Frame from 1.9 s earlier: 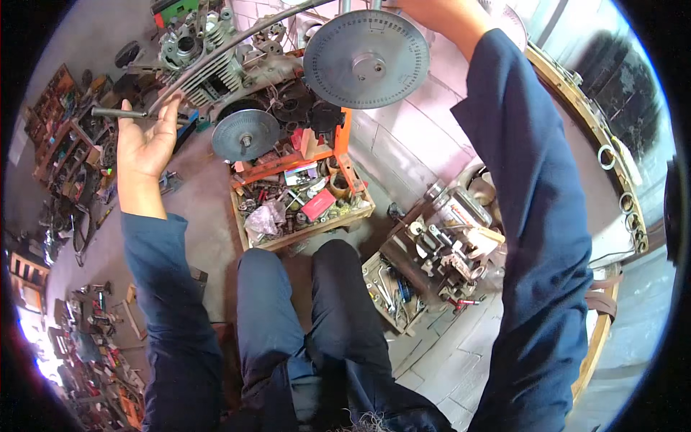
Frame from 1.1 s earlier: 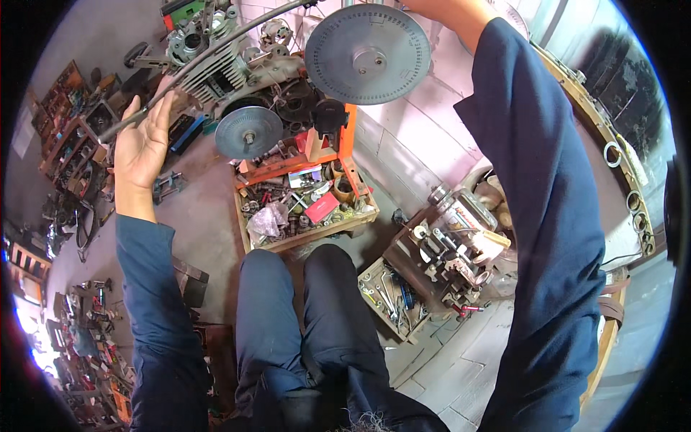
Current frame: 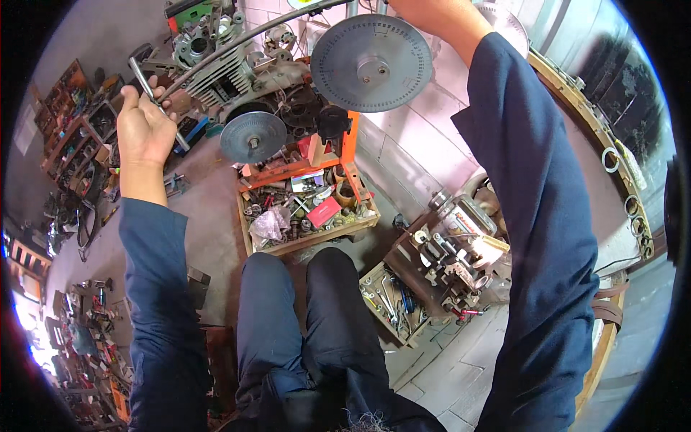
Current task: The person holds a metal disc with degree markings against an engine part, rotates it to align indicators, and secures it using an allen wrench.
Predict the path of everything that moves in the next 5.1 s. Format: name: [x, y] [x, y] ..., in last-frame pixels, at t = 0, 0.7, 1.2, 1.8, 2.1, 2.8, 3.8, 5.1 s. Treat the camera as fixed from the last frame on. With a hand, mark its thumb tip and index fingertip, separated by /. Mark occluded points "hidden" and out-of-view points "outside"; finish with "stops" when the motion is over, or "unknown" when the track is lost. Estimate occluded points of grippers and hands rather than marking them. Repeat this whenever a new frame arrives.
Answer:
long T-handle wrench: [225, 50] [230, 50] [229, 51] [230, 50] [219, 45] [215, 44] [244, 51] [246, 52]
left hand: [132, 83]/[156, 76] [132, 97]/[184, 111] [155, 120]/[181, 91] [170, 88]/[168, 102] [156, 73]/[153, 91] [157, 81]/[175, 82] [151, 61]/[174, 74] [135, 88]/[154, 82]

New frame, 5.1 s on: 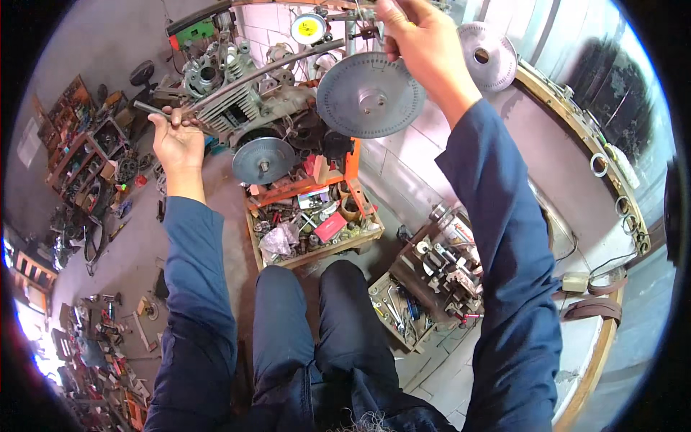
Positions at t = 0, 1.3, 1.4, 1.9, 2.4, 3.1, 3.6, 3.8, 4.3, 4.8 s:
long T-handle wrench: [250, 76] hidden hidden [609, 384] stops
metal pliers: hidden hidden hidden hidden hidden [412, 317] [410, 317] [439, 278] [419, 95] [409, 75]
left hand: [149, 115]/[167, 110] [307, 305]/[308, 298] [302, 301]/[302, 297] [270, 295]/[266, 288] [269, 296]/[260, 283] [272, 299]/[264, 287] [271, 294]/[262, 286] [277, 289]/[269, 283] [271, 288]/[263, 284] [270, 286]/[263, 283]

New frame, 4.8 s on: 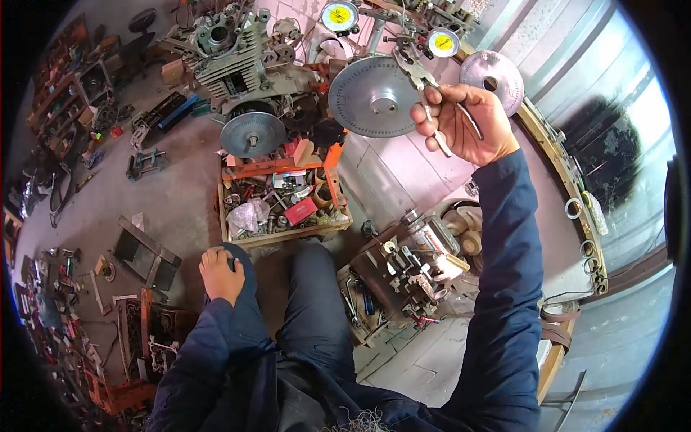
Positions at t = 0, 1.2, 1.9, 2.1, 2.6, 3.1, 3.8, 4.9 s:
metal pliers: [428, 90] [438, 122] [439, 75] [442, 72] [441, 64] [439, 65] hidden hidden
right hand: [443, 85]/[438, 98] [461, 161]/[450, 151] [453, 93]/[454, 86] [453, 102]/[467, 94] [469, 93]/[475, 97] [465, 102]/[474, 108] [458, 109]/[462, 109] [447, 69]/[457, 72]

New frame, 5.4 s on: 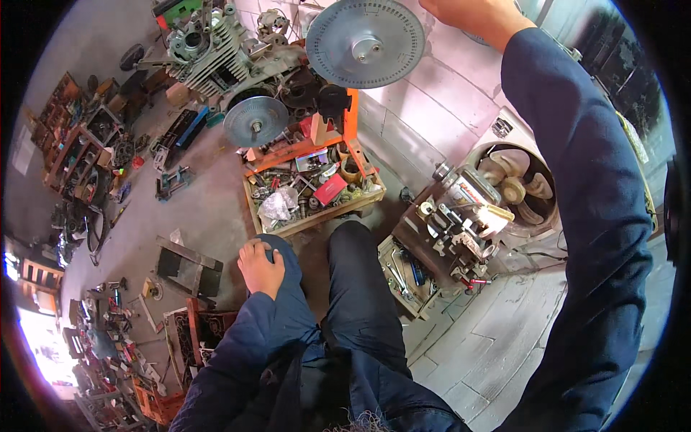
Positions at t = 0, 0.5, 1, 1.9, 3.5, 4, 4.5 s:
right hand: outside outside outside [391, 305]/[403, 306] unknown

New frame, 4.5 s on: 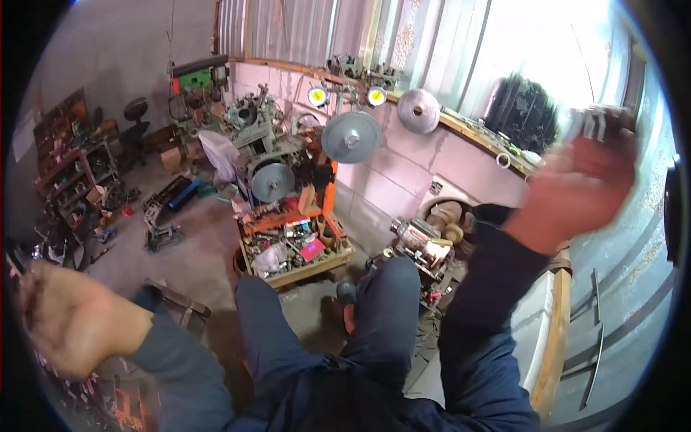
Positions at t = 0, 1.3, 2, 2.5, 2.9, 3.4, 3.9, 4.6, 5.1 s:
right hand: [596, 154]/[602, 132] [512, 257]/[508, 258] [521, 241]/[533, 239] [334, 220]/[334, 207] [308, 270]/[303, 256] [277, 265]/[271, 253] [281, 262]/[279, 252] [386, 142]/[399, 140] [356, 145]/[380, 155]

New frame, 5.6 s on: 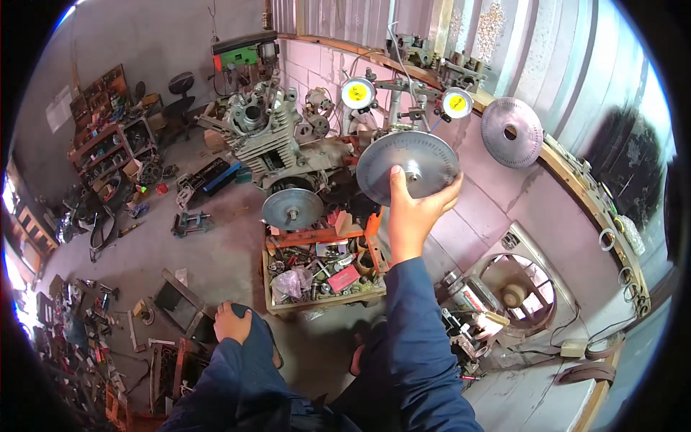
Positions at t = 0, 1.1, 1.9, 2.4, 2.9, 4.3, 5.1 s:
left hand: [247, 313]/[229, 303] [383, 156]/[375, 136] [379, 153]/[383, 157] [374, 150]/[379, 155] [419, 164]/[412, 151] [405, 157]/[402, 152] [393, 159]/[392, 154]
right hand: [398, 170]/[460, 175] [395, 174]/[462, 162] [399, 165]/[453, 179] [401, 166]/[441, 182] [402, 167]/[450, 181] [397, 171]/[458, 169] [397, 176]/[460, 154]

